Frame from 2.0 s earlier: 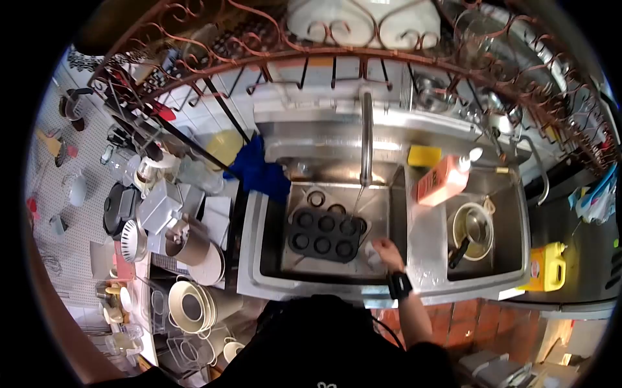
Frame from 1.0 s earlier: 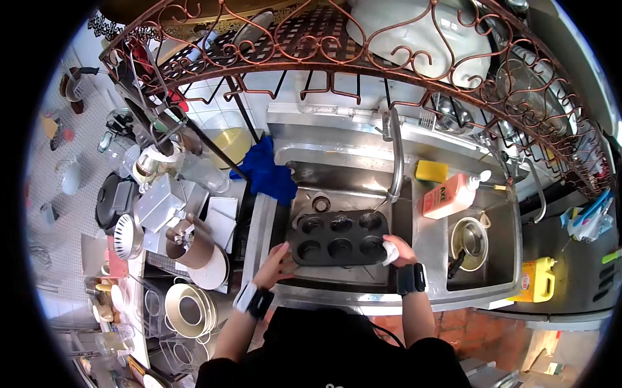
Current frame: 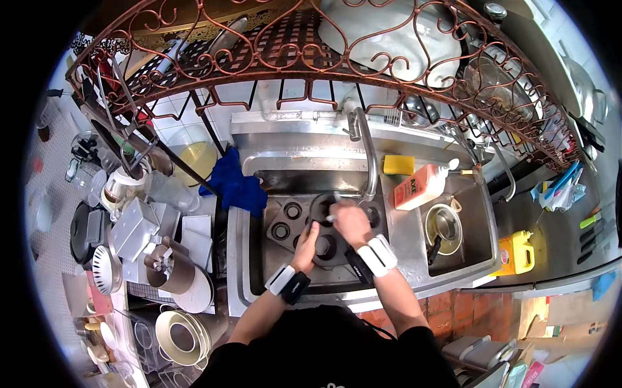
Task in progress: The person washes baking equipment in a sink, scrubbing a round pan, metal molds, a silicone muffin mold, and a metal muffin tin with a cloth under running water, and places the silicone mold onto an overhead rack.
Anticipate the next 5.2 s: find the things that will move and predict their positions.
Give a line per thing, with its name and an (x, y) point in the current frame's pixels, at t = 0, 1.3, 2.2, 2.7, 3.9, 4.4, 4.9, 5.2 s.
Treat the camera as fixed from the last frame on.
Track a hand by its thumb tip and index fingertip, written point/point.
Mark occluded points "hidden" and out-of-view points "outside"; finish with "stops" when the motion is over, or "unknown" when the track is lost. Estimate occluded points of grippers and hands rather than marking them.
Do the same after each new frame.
black silicone muffin mold: (335, 229) (317, 218) (336, 211) (362, 214) hidden hidden hidden hidden
bronze metal muffin tin: (294, 228) (294, 228) (294, 228) (294, 228) (294, 228) (294, 228) (294, 228) (314, 233)
white cleaning cloth: (336, 207) (370, 212) (362, 219) (356, 245) (354, 267) (374, 278) (364, 262) (358, 263)
left hand: (310, 223)/(319, 224) (285, 220)/(292, 214) (311, 213)/(312, 206) (355, 227)/(349, 204) unknown
right hand: (338, 218)/(337, 212) (358, 209)/(365, 208) (346, 217)/(348, 215) (360, 226)/(352, 230) (355, 251)/(353, 256) (378, 265)/(374, 264) (358, 251)/(355, 251) (335, 251)/(335, 253)

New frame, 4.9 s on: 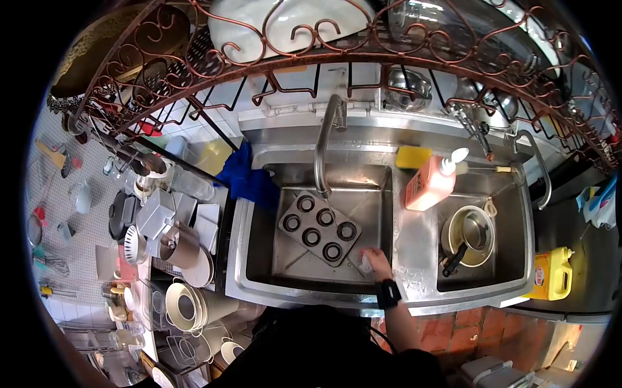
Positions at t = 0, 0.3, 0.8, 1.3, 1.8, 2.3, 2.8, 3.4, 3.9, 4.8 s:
bronze metal muffin tin: (319, 228) (319, 229) (319, 227) (280, 235) (269, 224) (264, 221) (265, 211) (263, 196) (298, 221) (294, 239)
white cleaning cloth: (364, 264) (370, 264) (335, 237) (320, 241) (297, 247) (278, 236) (344, 238) (303, 243) (356, 209) (324, 199)
right hand: (359, 251)/(357, 251) (346, 248)/(348, 250) (328, 225)/(330, 226) (303, 278)/(304, 277) (297, 250)/(299, 239) (276, 238)/(281, 231) (355, 231)/(351, 228) (304, 244)/(313, 253) (353, 205)/(366, 201) (334, 222)/(322, 207)

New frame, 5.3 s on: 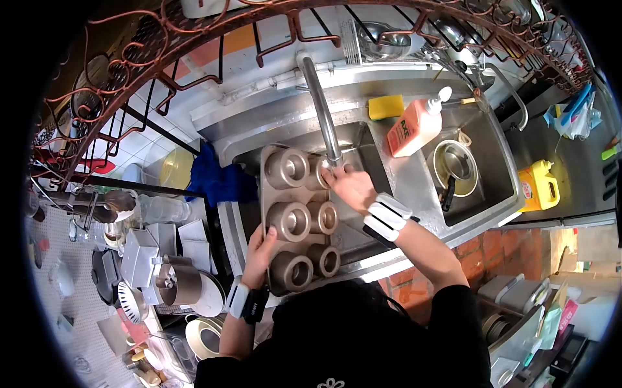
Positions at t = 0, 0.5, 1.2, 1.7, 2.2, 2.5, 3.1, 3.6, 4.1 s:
bronze metal muffin tin: (299, 219) (304, 221) (289, 221) (279, 222) (279, 225) (265, 151) (294, 154) (297, 144) (298, 150)
white cleaning cloth: (328, 169) (336, 173) (359, 200) (357, 197) (338, 182) (326, 205) (353, 171) (339, 218) (330, 211)
left hand: (273, 229)/(284, 223) (278, 230)/(285, 225) (262, 240)/(268, 231) (249, 245)/(255, 235) (208, 208)/(238, 207) (290, 221)/(290, 198) (303, 186)/(299, 177) (301, 177)/(294, 164) (297, 181)/(291, 171)
right hand: (339, 184)/(329, 173) (338, 185)/(333, 180) (359, 190)/(355, 192) (361, 181)/(356, 190) (323, 177)/(316, 171) (330, 182)/(319, 177) (354, 174)/(358, 165) (331, 191)/(331, 179) (333, 208)/(324, 202)

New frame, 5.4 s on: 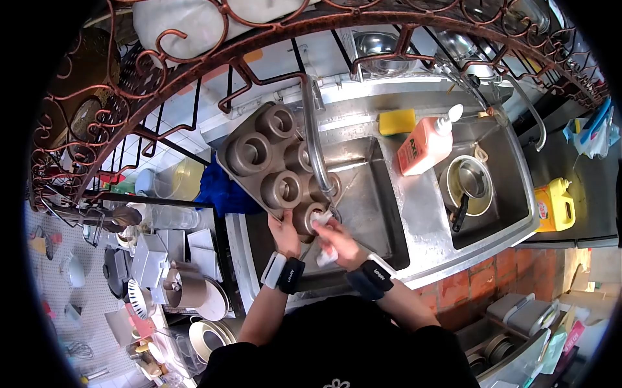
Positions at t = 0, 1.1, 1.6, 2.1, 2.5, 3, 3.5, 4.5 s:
bronze metal muffin tin: (283, 172) (269, 200) (282, 179) (307, 162) (290, 173) (305, 236) (319, 206) (293, 207)
white cleaning cloth: (324, 238) (389, 248) (393, 246) (389, 236) (388, 243) (375, 235) (383, 224) (399, 201)
left hand: (289, 206)/(281, 196) (268, 230)/(267, 221) (281, 212)/(278, 201) (310, 191)/(306, 184) (286, 205)/(282, 196) (285, 257)/(286, 256) (280, 245)/(288, 227) (287, 240)/(283, 224)
right hand: (316, 224)/(315, 224) (395, 243)/(387, 231) (402, 238)/(396, 231) (394, 229)/(390, 218) (391, 235)/(385, 227) (363, 232)/(352, 232) (380, 233)/(371, 222) (404, 200)/(410, 181)

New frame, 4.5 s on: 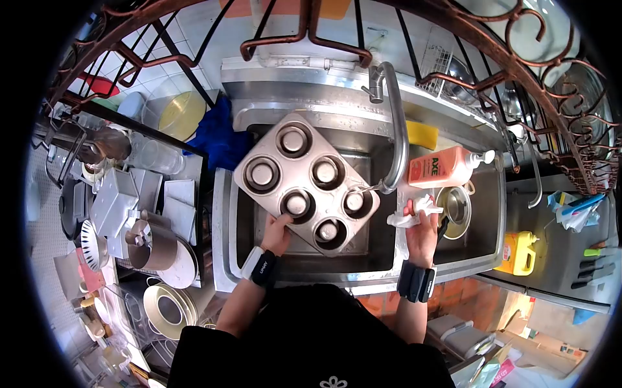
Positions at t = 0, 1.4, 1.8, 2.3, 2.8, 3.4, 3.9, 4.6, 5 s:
bronze metal muffin tin: (307, 184) (312, 172) (319, 161) (318, 170) (320, 171) (303, 169) (267, 180) (279, 197) (312, 237)
white cleaning cloth: (415, 211) (370, 186) (376, 203) (348, 207) (356, 213) (351, 210) (367, 200) (387, 188) (383, 241)
left hand: (291, 218)/(290, 199) (296, 201)/(295, 180) (301, 192)/(299, 170) (301, 198)/(300, 176) (308, 206)/(305, 184) (290, 208)/(287, 182) (257, 222)/(255, 197) (251, 247)/(252, 230) (270, 263)/(276, 255)
right hand: (421, 212)/(429, 197) (391, 192)/(390, 184) (381, 213)/(381, 203) (343, 218)/(346, 211) (347, 228)/(342, 222) (344, 215)/(357, 213) (378, 126)/(382, 110) (397, 168)/(391, 163) (388, 220)/(383, 211)

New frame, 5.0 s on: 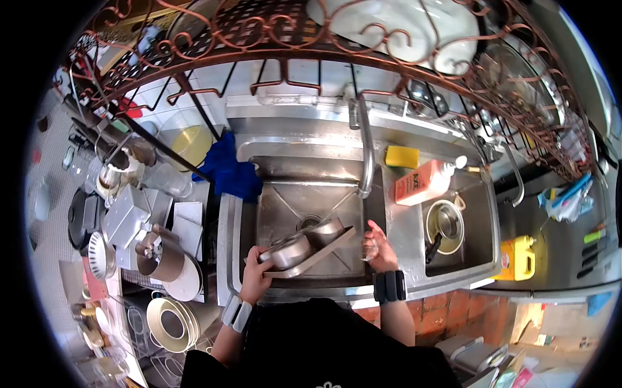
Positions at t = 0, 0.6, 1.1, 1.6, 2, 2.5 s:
bronze metal muffin tin: (306, 248) (288, 240) (233, 270) (226, 283) (238, 250) (260, 229)
white cleaning cloth: (370, 248) (405, 253) (394, 270) (394, 270) (394, 270) (389, 263)
left hand: (269, 272)/(275, 264) (274, 267)/(287, 267) (226, 308)/(222, 301) (237, 324)/(221, 309) (231, 290)/(224, 265) (244, 277)/(243, 247)
right hand: (376, 232)/(371, 225) (396, 252)/(404, 245) (354, 143)/(354, 124) (364, 154)/(358, 147) (409, 270)/(409, 261) (391, 265)/(408, 247)

